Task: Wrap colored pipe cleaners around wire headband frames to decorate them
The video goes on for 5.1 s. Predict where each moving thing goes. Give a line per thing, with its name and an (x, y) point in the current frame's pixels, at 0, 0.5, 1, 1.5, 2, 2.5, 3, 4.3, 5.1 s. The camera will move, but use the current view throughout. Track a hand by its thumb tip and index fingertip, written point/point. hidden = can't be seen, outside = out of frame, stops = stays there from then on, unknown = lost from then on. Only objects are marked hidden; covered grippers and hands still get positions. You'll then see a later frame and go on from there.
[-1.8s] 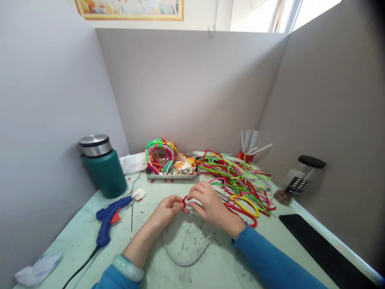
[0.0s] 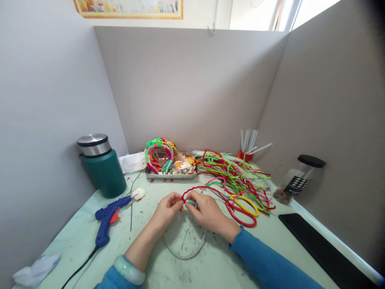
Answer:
red pipe cleaner: (205, 187) (204, 187) (203, 187) (204, 188) (203, 190) (205, 191) (207, 193) (203, 254) (200, 254)
left hand: (186, 201)/(184, 201) (188, 202)/(186, 202) (188, 202)/(185, 203) (187, 204)/(186, 205) (187, 206)/(186, 205) (187, 206)/(186, 208) (187, 205)/(186, 208) (188, 204)/(186, 211) (188, 207)/(188, 212)
right hand: (189, 205)/(188, 203) (190, 204)/(189, 205) (191, 203)/(189, 206) (191, 203)/(189, 207) (192, 205)/(189, 209) (191, 205)/(190, 211) (189, 205)/(188, 205) (189, 215)/(181, 215) (190, 207)/(188, 209)

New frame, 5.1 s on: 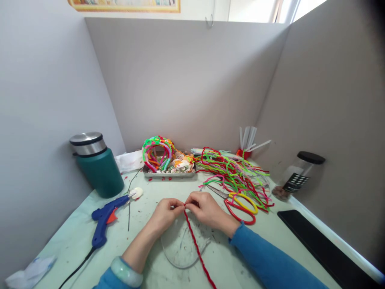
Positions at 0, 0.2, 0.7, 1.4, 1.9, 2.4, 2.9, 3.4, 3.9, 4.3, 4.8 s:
wire headband with mint wrapping: (164, 251) (162, 251) (163, 246) (161, 250) (160, 255) (163, 252) (162, 246) (162, 238) (162, 229) (163, 232) (163, 249)
red pipe cleaner: (199, 253) (198, 253) (195, 249) (233, 236) (229, 238) (240, 251) (210, 228) (185, 213) (182, 206) (204, 214) (189, 195)
left hand: (187, 206)/(186, 211) (185, 205)/(186, 207) (184, 198)/(185, 199) (186, 205)/(187, 207) (186, 211)/(186, 215) (183, 205)/(183, 214) (183, 203)/(183, 203) (178, 196)/(178, 196) (175, 191)/(175, 190) (175, 191)/(176, 189) (184, 202)/(187, 205)
right hand: (188, 206)/(187, 208) (188, 200)/(187, 206) (187, 208)/(183, 209) (189, 205)/(191, 208) (189, 205)/(189, 207) (188, 210)/(184, 213) (191, 221)/(192, 226) (189, 218)/(189, 221) (183, 212)/(185, 220) (193, 194)/(184, 204) (192, 193)/(191, 196)

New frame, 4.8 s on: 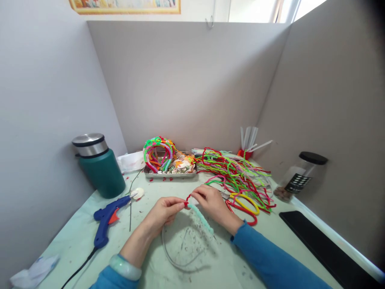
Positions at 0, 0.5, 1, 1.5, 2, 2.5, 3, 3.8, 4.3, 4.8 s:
wire headband with mint wrapping: (165, 250) (164, 246) (164, 244) (159, 248) (162, 254) (165, 249) (162, 250) (182, 209) (171, 254) (172, 235)
red pipe cleaner: (190, 196) (200, 189) (198, 186) (199, 189) (194, 179) (201, 182) (205, 194) (188, 228) (190, 243) (189, 223)
left hand: (185, 203)/(188, 206) (186, 202)/(186, 201) (185, 199)/(181, 194) (182, 202)/(181, 207) (184, 200)/(182, 204) (186, 203)/(185, 208) (186, 201)/(181, 214) (183, 210)/(186, 215) (181, 203)/(185, 205) (183, 194)/(182, 197)
right hand: (193, 194)/(192, 197) (188, 204)/(189, 206) (188, 203)/(187, 204) (186, 210)/(184, 211) (186, 207)/(186, 212) (189, 205)/(188, 209) (188, 210)/(186, 211) (190, 208)/(189, 211) (199, 190)/(192, 200) (191, 212)/(183, 207)

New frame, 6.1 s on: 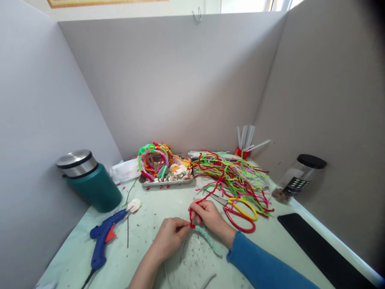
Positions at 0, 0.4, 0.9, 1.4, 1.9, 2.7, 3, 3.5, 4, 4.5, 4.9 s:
wire headband with mint wrapping: (165, 272) (167, 274) (164, 264) (164, 265) (163, 264) (161, 254) (165, 256) (166, 256) (164, 254) (165, 259) (163, 271)
red pipe cleaner: (212, 193) (215, 202) (217, 222) (214, 224) (206, 229) (202, 244) (200, 252) (200, 254) (201, 249) (215, 233) (216, 235)
left hand: (190, 228)/(190, 241) (189, 223)/(187, 234) (182, 217)/(185, 223) (183, 217)/(186, 219) (178, 217)/(182, 216) (174, 209)/(175, 208) (179, 212)/(181, 210) (182, 215)/(185, 215) (182, 216)/(184, 216) (182, 213)/(180, 221) (188, 222)/(185, 231)
right hand: (191, 203)/(191, 216) (191, 207)/(188, 217) (186, 228)/(179, 230) (186, 232)/(181, 231) (185, 236)/(178, 213) (192, 207)/(191, 211) (187, 220)/(185, 227) (184, 222)/(188, 229) (186, 214)/(187, 217) (188, 211)/(190, 215) (188, 213)/(190, 216)

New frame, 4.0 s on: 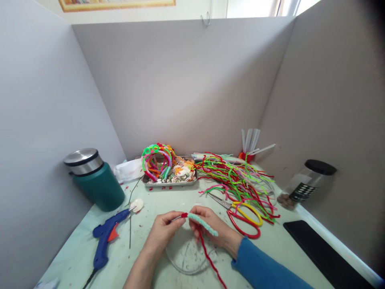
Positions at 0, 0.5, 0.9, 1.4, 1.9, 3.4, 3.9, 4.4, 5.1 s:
wire headband with mint wrapping: (168, 256) (169, 262) (167, 274) (166, 276) (166, 275) (167, 267) (166, 272) stops
red pipe cleaner: (206, 253) (220, 238) (221, 239) (223, 244) (232, 249) (218, 254) (222, 242) (226, 249) (211, 240)
left hand: (186, 218)/(188, 218) (186, 215)/(184, 223) (192, 225)/(189, 233) (192, 223)/(188, 233) (190, 222)/(189, 228) (188, 219)/(191, 223) (190, 222)/(191, 226) (187, 219)/(185, 227) (187, 219)/(188, 224)
right hand: (191, 216)/(191, 220) (192, 214)/(194, 217) (193, 216)/(194, 218) (191, 222)/(191, 226) (192, 228)/(190, 233) (192, 214)/(195, 219) (192, 211)/(194, 216) (191, 222)/(191, 227) (200, 203)/(194, 216)

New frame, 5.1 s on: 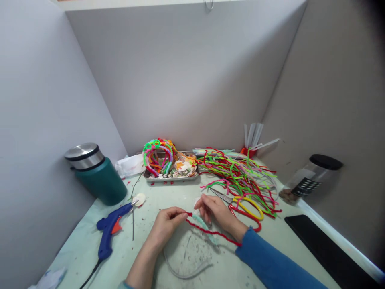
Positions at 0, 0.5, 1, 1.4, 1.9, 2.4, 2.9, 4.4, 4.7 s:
red pipe cleaner: (212, 233) (213, 229) (222, 235) (221, 233) (221, 234) (190, 216) (193, 230) (190, 213) (191, 214)
left hand: (189, 213)/(189, 218) (184, 209)/(186, 209) (190, 215)/(192, 223) (191, 216)/(192, 213) (190, 214)/(190, 219) (188, 214)/(189, 221) (190, 216)/(191, 221) (191, 215)/(191, 213) (192, 216)/(192, 224)
right hand: (201, 197)/(196, 210) (193, 218)/(191, 231) (192, 213)/(194, 218) (195, 207)/(195, 212) (196, 205)/(197, 210) (194, 220)/(192, 224) (193, 222)/(192, 229) (195, 208)/(194, 212) (196, 208)/(195, 212)

